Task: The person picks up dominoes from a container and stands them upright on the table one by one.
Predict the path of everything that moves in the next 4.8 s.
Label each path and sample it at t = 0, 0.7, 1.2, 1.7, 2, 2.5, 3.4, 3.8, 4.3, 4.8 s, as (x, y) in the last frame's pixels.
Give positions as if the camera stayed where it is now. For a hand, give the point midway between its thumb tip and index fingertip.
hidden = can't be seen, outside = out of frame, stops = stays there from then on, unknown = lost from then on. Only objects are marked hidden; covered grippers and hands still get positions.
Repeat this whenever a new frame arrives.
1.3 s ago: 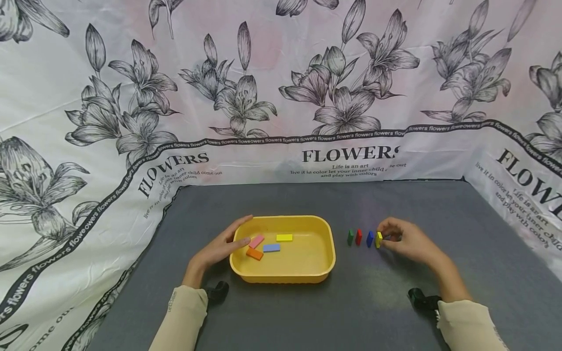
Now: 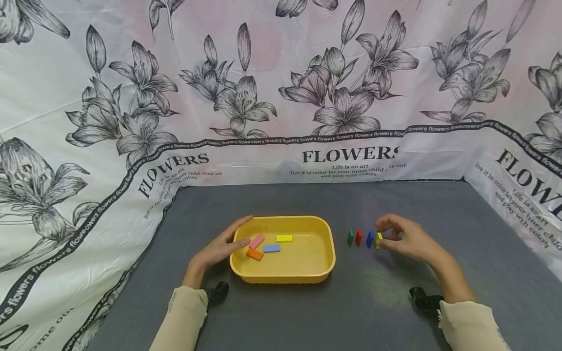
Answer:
right hand: (379, 234) (370, 228) (351, 226) (321, 229) (307, 231) (290, 233) (286, 236) (286, 238) (290, 242) (290, 234)

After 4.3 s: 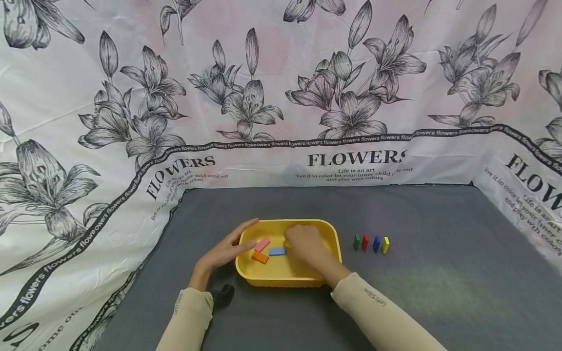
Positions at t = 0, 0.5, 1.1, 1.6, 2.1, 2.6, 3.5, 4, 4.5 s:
yellow domino: (286, 243) (295, 238) (308, 225) (339, 219) (372, 215) (401, 210) (403, 238) (395, 244) (395, 246)
right hand: (296, 245) (296, 237) (310, 225) (341, 216) (375, 211) (402, 207) (404, 237) (398, 244) (397, 246)

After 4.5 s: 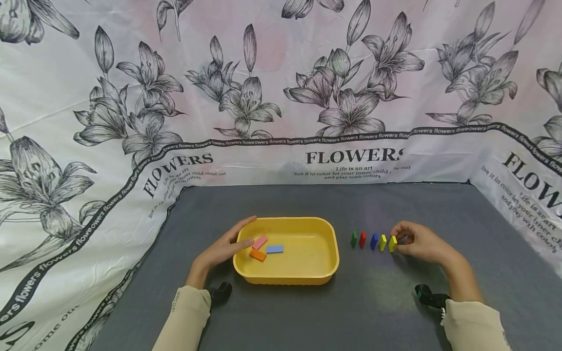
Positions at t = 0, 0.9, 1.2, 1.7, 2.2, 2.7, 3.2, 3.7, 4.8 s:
right hand: (394, 244) (394, 242) (396, 239) (398, 229) (386, 222) (347, 217) (309, 225) (284, 239) (275, 251)

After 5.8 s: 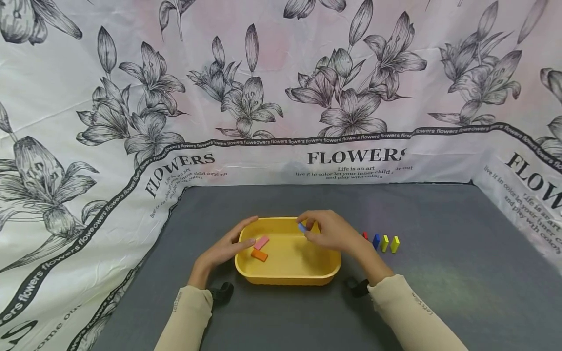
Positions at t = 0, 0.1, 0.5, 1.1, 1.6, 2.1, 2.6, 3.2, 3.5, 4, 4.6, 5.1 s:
light blue domino: (302, 228) (305, 226) (319, 220) (342, 217) (371, 215) (399, 212) (412, 219) (405, 242) stops
right hand: (304, 228) (307, 227) (320, 221) (344, 217) (372, 215) (400, 213) (413, 219) (406, 243) (405, 244) (405, 245) (406, 239) (400, 228)

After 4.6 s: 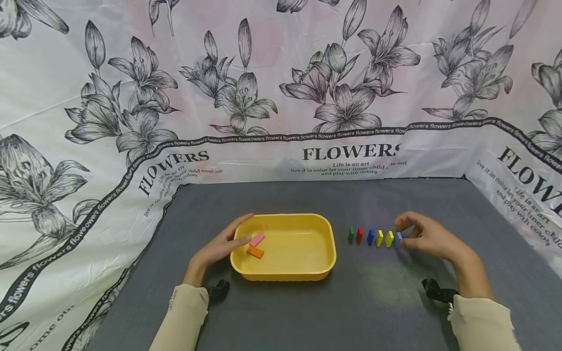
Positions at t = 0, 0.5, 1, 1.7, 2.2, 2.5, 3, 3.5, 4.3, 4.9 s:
right hand: (400, 234) (394, 223) (373, 223) (330, 228) (303, 234) (289, 239) (273, 244) (270, 244) (257, 248) (254, 249)

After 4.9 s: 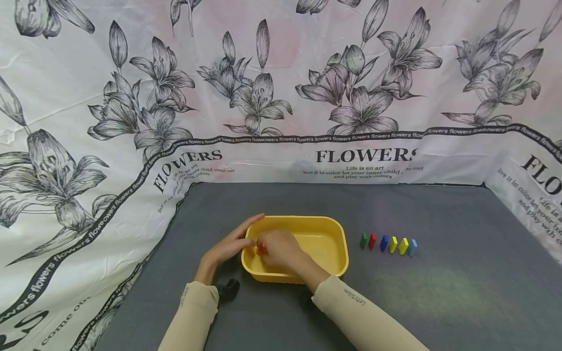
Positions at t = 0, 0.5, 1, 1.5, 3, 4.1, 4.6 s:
orange domino: (262, 251) (263, 251) (275, 250) (292, 243) (363, 220) (425, 233) (423, 245)
right hand: (265, 250) (271, 253) (279, 252) (295, 243) (365, 219) (425, 230) (424, 244)

